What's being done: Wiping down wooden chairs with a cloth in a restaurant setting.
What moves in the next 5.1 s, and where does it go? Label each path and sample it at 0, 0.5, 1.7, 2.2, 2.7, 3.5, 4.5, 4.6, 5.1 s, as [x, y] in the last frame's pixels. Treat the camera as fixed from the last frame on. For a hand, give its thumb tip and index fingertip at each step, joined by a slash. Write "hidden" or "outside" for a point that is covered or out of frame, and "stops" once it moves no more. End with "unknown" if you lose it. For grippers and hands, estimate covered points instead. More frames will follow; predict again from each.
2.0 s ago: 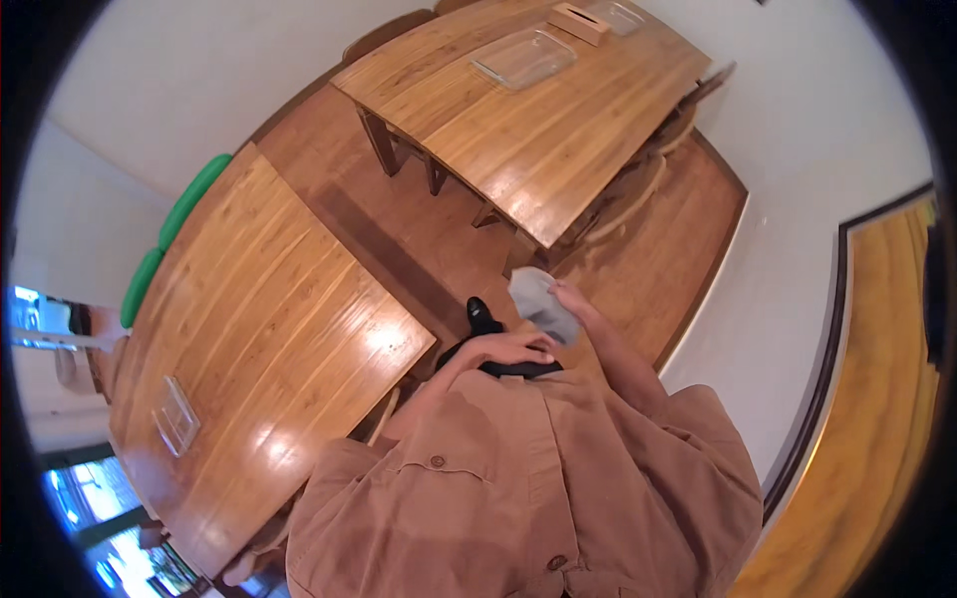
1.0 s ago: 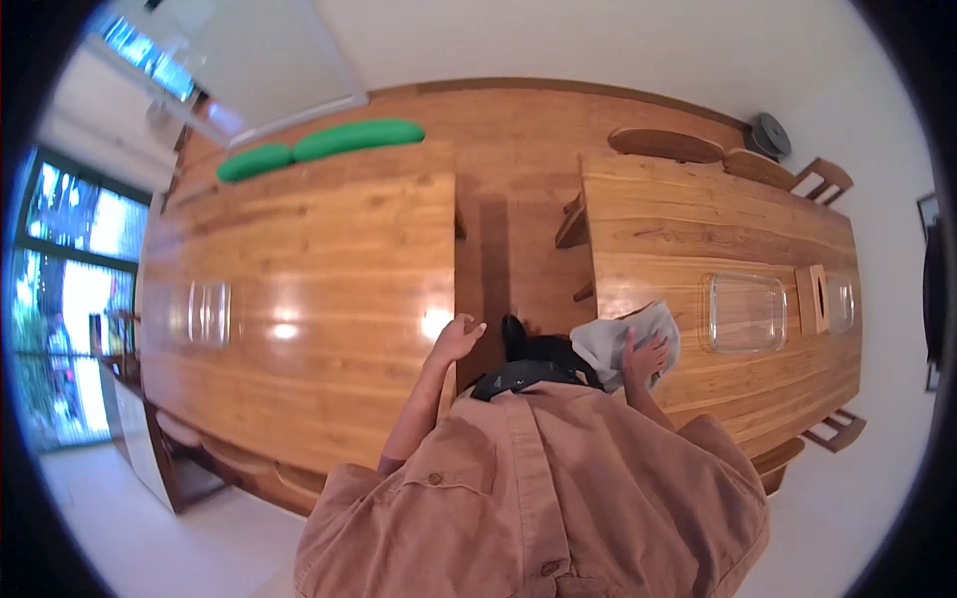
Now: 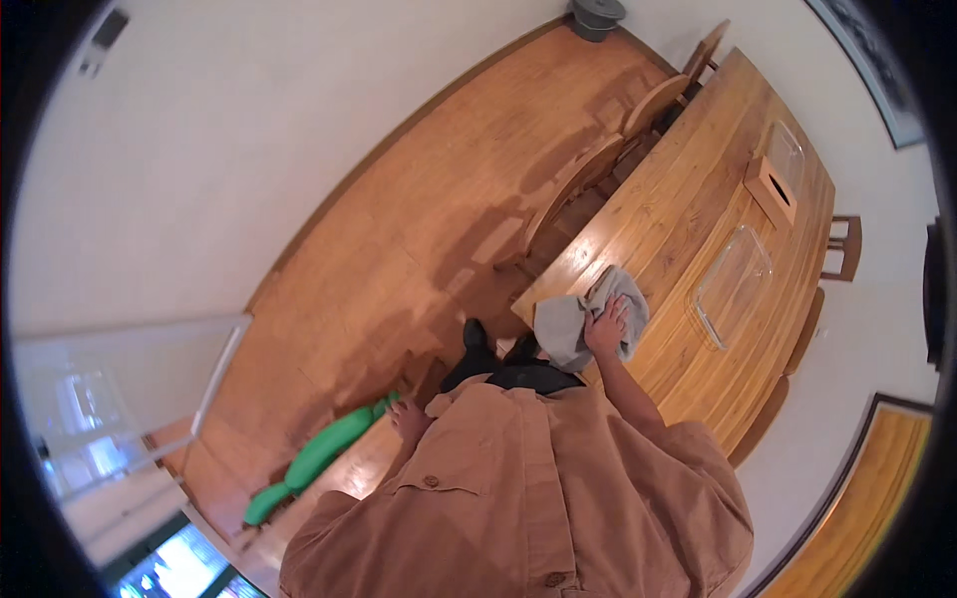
grey cleaning cloth: [591, 317] [584, 304] [605, 183] [599, 108] [670, 81] [707, 47] [703, 56] stops
left hand: [422, 399]/[399, 390] [391, 298]/[383, 296] [372, 189]/[370, 190] [419, 77]/[417, 82] [495, 32]/[491, 37] outside/[649, 3] [714, 30]/[713, 35] stops
right hand: [586, 308]/[615, 291] [589, 302]/[612, 288] [617, 183]/[622, 193] [615, 104]/[622, 113] [672, 76]/[678, 86] [709, 44]/[706, 60] [700, 48]/[701, 60] [699, 50]/[702, 62] [701, 52]/[708, 57]

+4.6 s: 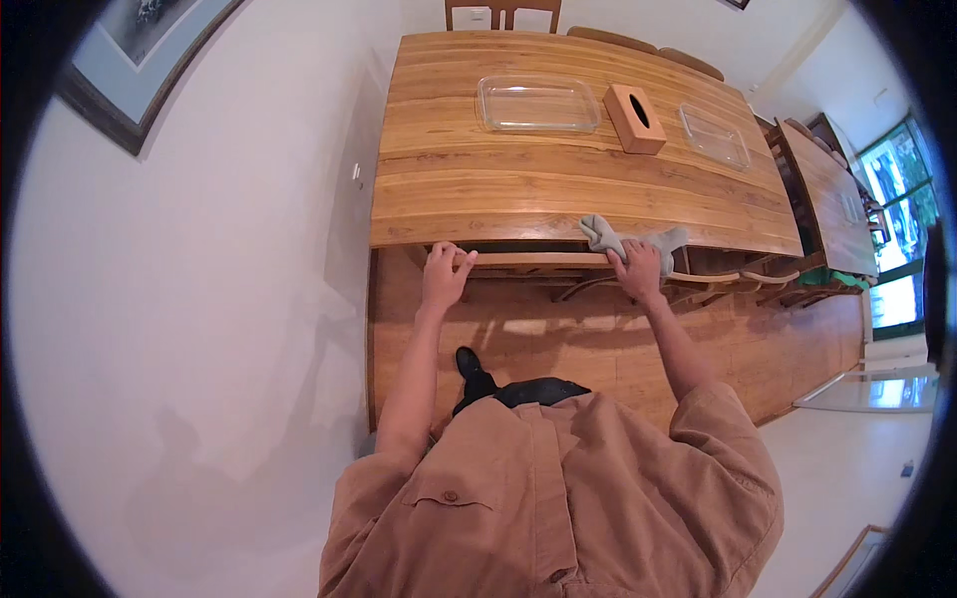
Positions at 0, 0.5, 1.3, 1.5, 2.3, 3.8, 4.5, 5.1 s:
grey cleaning cloth: [628, 241] [622, 239] [615, 245] [601, 239] [532, 269] [597, 272] [428, 306] [428, 270]
left hand: [475, 252]/[463, 254] [463, 250]/[445, 249] [464, 241]/[435, 229] [467, 237]/[440, 221] [465, 239]/[440, 223] [481, 325]/[471, 313] [409, 313]/[406, 295] [431, 265]/[411, 245]
right hand: [605, 254]/[616, 242] [599, 250]/[608, 235] [586, 250]/[595, 240] [567, 244]/[577, 235] [536, 270]/[532, 263] [575, 279]/[586, 271] [499, 320]/[475, 317] [520, 325]/[513, 327]

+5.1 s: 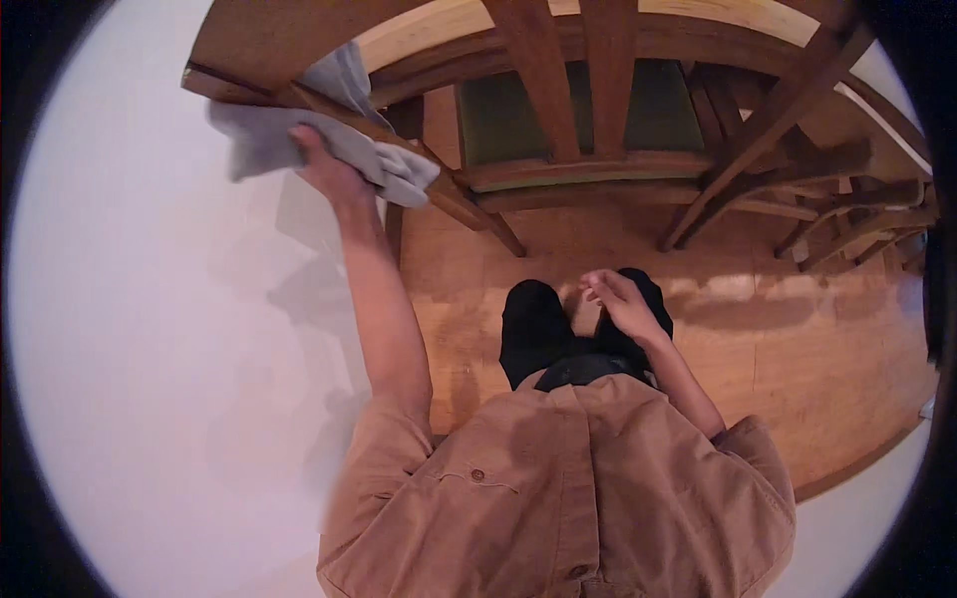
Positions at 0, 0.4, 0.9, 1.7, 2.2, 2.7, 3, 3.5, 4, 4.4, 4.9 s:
grey cleaning cloth: [321, 142] [271, 89] [460, 216] [682, 191] [716, 186] [637, 119] [691, 91] [588, 82] [533, 67] [585, 47] [579, 81]
left hand: [294, 118]/[289, 103] [312, 64]/[199, 67] [455, 199]/[443, 208] [718, 184]/[699, 192] [607, 223]/[609, 214] [512, 109]/[501, 96] [522, 102]/[516, 80] [506, 125]/[503, 112] [484, 143]/[478, 141] [510, 135]/[504, 126] [513, 117]/[503, 100]
right hand: [595, 273]/[582, 280] [600, 267]/[590, 268] [609, 293]/[603, 292] [733, 240]/[694, 215] [708, 183]/[722, 169] [647, 136]/[664, 113] [656, 57]/[671, 45] [597, 97]/[590, 84] [513, 82]/[505, 68] [569, 23]/[578, 7] [587, 84]/[578, 78]

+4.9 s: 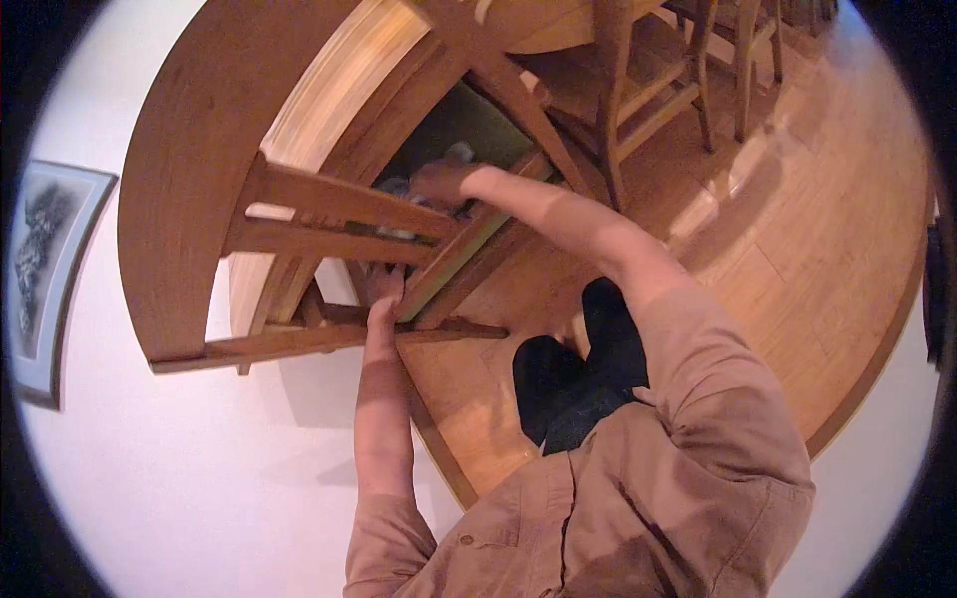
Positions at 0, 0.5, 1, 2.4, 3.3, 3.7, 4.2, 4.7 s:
grey cleaning cloth: [419, 187] [436, 164] [446, 155] [468, 182] [557, 139] [568, 175] [579, 214] [429, 330]
left hand: [402, 251]/[390, 242] [404, 249]/[386, 244] [398, 252]/[383, 254] [431, 266]/[402, 260] [516, 328]/[483, 323] [540, 317]/[495, 306] [518, 377]/[499, 363] [452, 346]/[432, 352]
right hand: [424, 185]/[418, 185] [443, 166]/[429, 157] [439, 171]/[429, 146] [450, 170]/[440, 171] [561, 170]/[557, 138] [481, 181]/[503, 136] [558, 227]/[579, 212] [439, 331]/[431, 320]

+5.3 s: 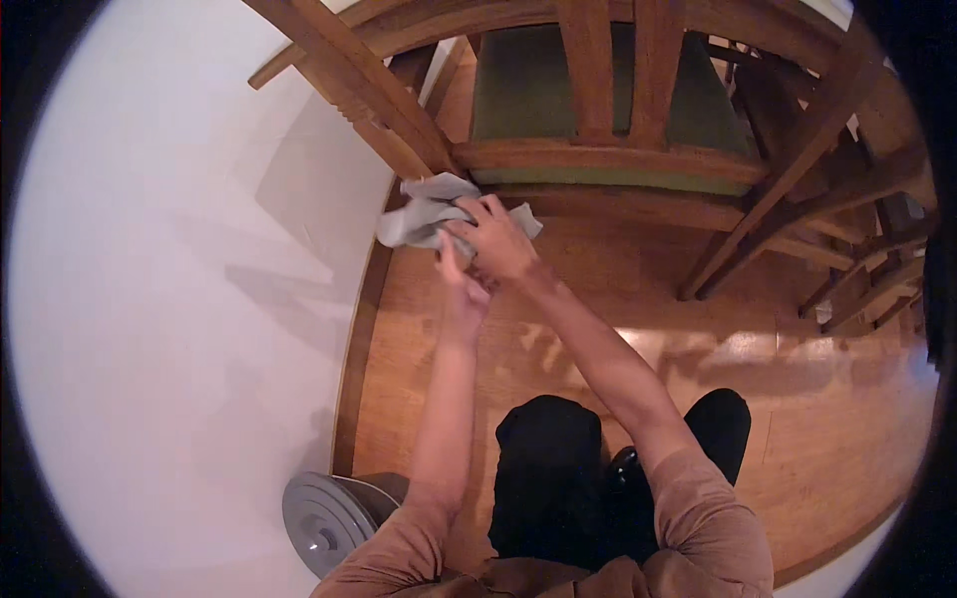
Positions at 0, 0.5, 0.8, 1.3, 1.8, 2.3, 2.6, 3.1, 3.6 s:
grey cleaning cloth: [441, 214] [375, 89] [369, 65] [415, 201] [843, 152] [783, 227] [821, 393] hidden hidden
wooden chair with oval backrest: [822, 194] [822, 194] [822, 194] [822, 194] [822, 194] [822, 194] [822, 194] [822, 194] [887, 238]
left hand: [453, 226]/[456, 222] [354, 98]/[369, 89] [327, 76]/[346, 69] [402, 229]/[409, 208] [653, 330]/[672, 286] [625, 314]/[636, 278] [639, 415]/[626, 411] unknown
right hand: [468, 253]/[448, 222] [550, 264]/[545, 250] [575, 276]/[569, 272] [646, 281]/[665, 253] [853, 159]/[857, 137] [792, 247]/[791, 228] [837, 391]/[828, 369] unknown

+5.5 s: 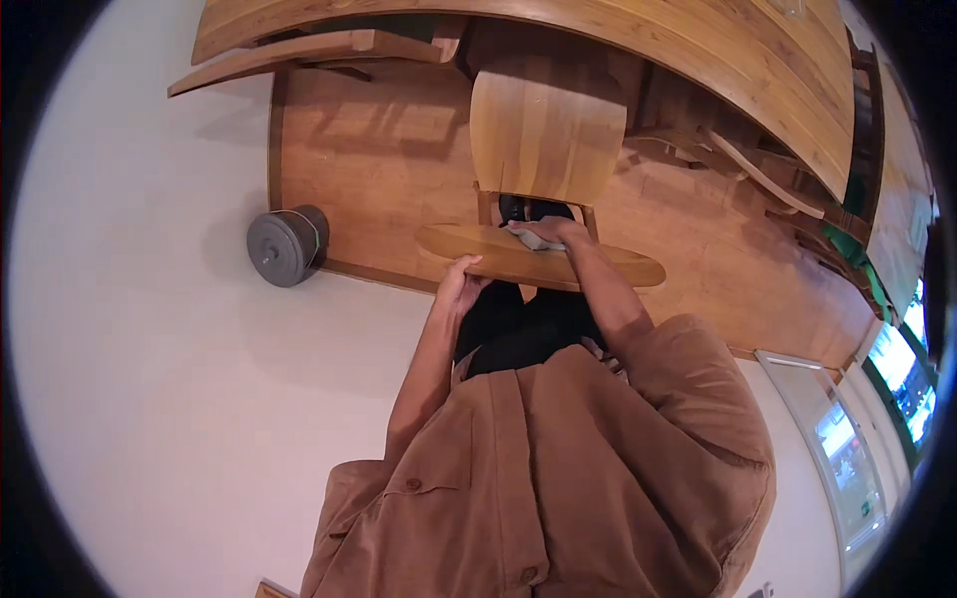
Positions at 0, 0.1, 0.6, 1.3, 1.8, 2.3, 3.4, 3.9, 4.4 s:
grey cleaning cloth: [535, 238] [534, 237] [532, 243] [562, 119] [524, 73] [524, 66] [458, 194] [523, 51] [598, 178]
wooden chair with oval backrest: [544, 187] [543, 187] [544, 194] [532, 197] stops
left hand: [477, 251]/[482, 245] [476, 252]/[481, 246] [477, 263]/[482, 258] [508, 264]/[468, 254] [546, 206]/[528, 177] [551, 202]/[529, 174] [538, 213]/[514, 191] [530, 209]/[507, 186] [527, 208]/[504, 191]
right hand: [510, 222]/[541, 227] [508, 225]/[539, 228] [515, 229]/[543, 233] [559, 145]/[559, 119] [514, 104]/[513, 79] [489, 80]/[506, 57] [463, 205]/[457, 193] [524, 56]/[541, 53] [585, 183]/[600, 174]

